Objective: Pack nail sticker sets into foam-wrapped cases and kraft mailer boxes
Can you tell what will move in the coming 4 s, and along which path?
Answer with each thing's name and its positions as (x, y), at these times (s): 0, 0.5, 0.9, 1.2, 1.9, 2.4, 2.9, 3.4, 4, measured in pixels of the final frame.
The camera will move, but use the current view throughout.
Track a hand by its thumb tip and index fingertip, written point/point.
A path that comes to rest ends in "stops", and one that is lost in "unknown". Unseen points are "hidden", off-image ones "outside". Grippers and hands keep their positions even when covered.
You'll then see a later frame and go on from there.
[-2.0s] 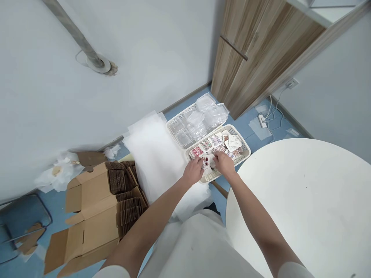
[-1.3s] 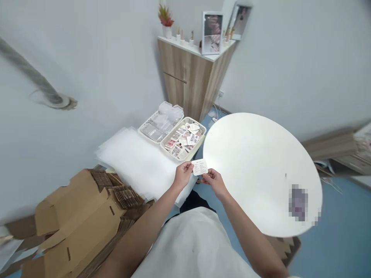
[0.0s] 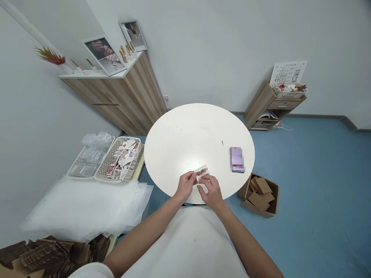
white card of colorful nail stickers: (202, 173) (201, 174) (197, 173) (189, 171) (157, 168) (156, 166) (155, 162) (154, 156) (154, 156)
left hand: (197, 173)/(200, 178) (196, 169)/(198, 175) (192, 168)/(194, 170) (185, 177)/(184, 164) (154, 174)/(154, 164) (152, 174)/(153, 164) (149, 174)/(152, 166) (149, 167)/(151, 159) (150, 168)/(152, 160)
right hand: (201, 186)/(199, 183) (205, 183)/(208, 165) (201, 181)/(203, 166) (191, 179)/(194, 166) (160, 174)/(162, 163) (159, 173)/(162, 163) (153, 177)/(155, 168) (153, 171)/(154, 162) (154, 172)/(155, 161)

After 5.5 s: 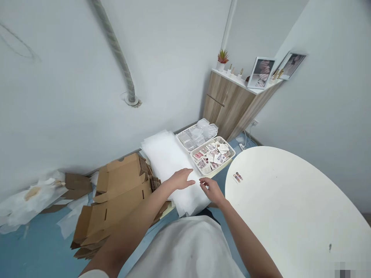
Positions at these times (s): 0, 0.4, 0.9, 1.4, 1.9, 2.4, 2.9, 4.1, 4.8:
clear hinged plastic case: hidden hidden (189, 144) (189, 144) (191, 144) (196, 157) (225, 198) (305, 252) (295, 252)
left hand: (195, 182)/(194, 170) (191, 165)/(188, 157) (185, 149)/(187, 142) (185, 148)/(187, 142) (188, 144)/(188, 142) (195, 154)/(194, 153) (229, 191)/(226, 183) (298, 245)/(290, 235) (288, 244)/(280, 242)
right hand: (202, 184)/(199, 180) (199, 162)/(198, 159) (191, 151)/(193, 145) (190, 151)/(192, 144) (192, 149)/(194, 142) (198, 163)/(200, 156) (234, 199)/(234, 194) (320, 269)/(311, 258) (307, 263)/(308, 254)

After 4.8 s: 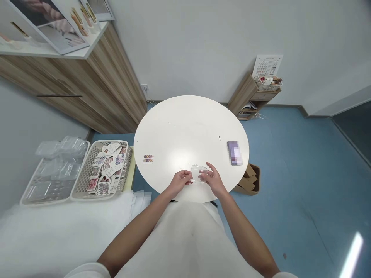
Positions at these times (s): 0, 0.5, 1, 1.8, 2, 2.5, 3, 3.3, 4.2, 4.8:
clear hinged plastic case: (198, 173) (196, 169) (194, 166) (189, 173) (190, 173) (193, 176) (193, 174) (195, 177) (197, 178) (194, 171)
left hand: (192, 174)/(192, 175) (193, 184)/(188, 159) (191, 178)/(190, 160) (187, 185)/(186, 164) (188, 186)/(187, 165) (190, 189)/(190, 168) (187, 182)/(188, 169) (188, 186)/(188, 175) (192, 189)/(190, 177) (190, 182)/(188, 173)
right hand: (203, 173)/(206, 163) (203, 164)/(202, 162) (200, 171)/(199, 158) (195, 184)/(195, 167) (197, 185)/(196, 168) (199, 186)/(199, 172) (199, 185)/(199, 171) (205, 171)/(200, 169) (204, 190)/(205, 179) (198, 183)/(198, 175)

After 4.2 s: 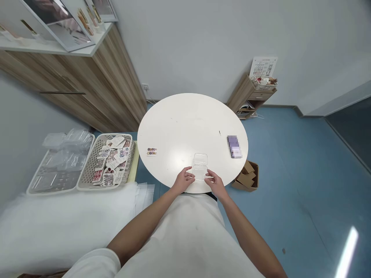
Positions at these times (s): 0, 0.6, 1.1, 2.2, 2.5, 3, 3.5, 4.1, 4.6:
white card of colorful nail stickers: (152, 151) (152, 151) (152, 151) (152, 151) (152, 151) (152, 152) (153, 153) (174, 155) (198, 159)
clear hinged plastic case: (199, 169) (196, 163) (197, 158) (197, 153) stops
left hand: (195, 179)/(193, 168) (192, 174)/(191, 166) (195, 170)/(192, 164) (192, 168)/(189, 162) (167, 168)/(167, 164) (150, 157)/(148, 146) (150, 158)/(149, 149) (171, 162)/(168, 149) (195, 166)/(195, 155)
right hand: (206, 179)/(207, 170) (201, 175)/(200, 167) (203, 170)/(202, 163) (204, 165)/(207, 159) (196, 168)/(199, 160) (157, 158)/(159, 147) (157, 158)/(159, 148) (177, 162)/(180, 147) (203, 165)/(202, 153)

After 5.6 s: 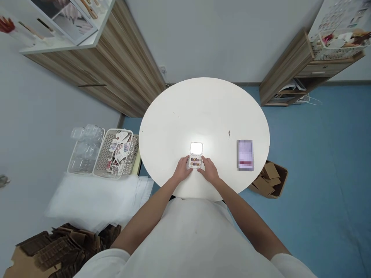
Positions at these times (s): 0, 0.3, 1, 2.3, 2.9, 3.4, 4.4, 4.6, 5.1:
white card of colorful nail stickers: (195, 162) (195, 163) (181, 174) (177, 188) (191, 182) (208, 180) (192, 172) (178, 166) (150, 152)
clear hinged plastic case: (196, 157) (195, 159) (182, 169) (177, 188) (191, 181) (208, 180) (192, 172) (178, 165) (149, 152)
left hand: (192, 169)/(190, 156) (191, 169)/(190, 162) (176, 171)/(176, 171) (170, 183)/(178, 180) (181, 179)/(188, 175) (203, 188)/(205, 181) (189, 180)/(186, 169) (175, 174)/(172, 164) (149, 159)/(147, 152)
right hand: (199, 169)/(202, 156) (199, 171)/(201, 160) (187, 183)/(190, 169) (190, 185)/(187, 178) (198, 188)/(202, 178) (214, 187)/(217, 175) (197, 175)/(200, 167) (183, 171)/(186, 162) (151, 158)/(157, 148)

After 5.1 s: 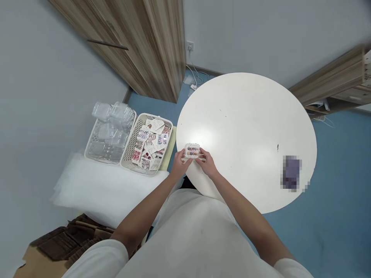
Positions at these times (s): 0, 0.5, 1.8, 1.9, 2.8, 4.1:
white card of colorful nail stickers: (192, 151) (187, 143) stops
clear hinged plastic case: (192, 151) (187, 143) stops
left hand: (191, 159)/(186, 149) (186, 150)/(181, 141) (184, 180)/(179, 173) (184, 185)/(179, 179) (148, 244)/(146, 233) (123, 193)/(129, 189)
right hand: (197, 160)/(200, 148) (190, 151)/(194, 140) (198, 175)/(197, 163) (199, 179)/(197, 168) (168, 221)/(166, 210) (139, 199)/(125, 199)

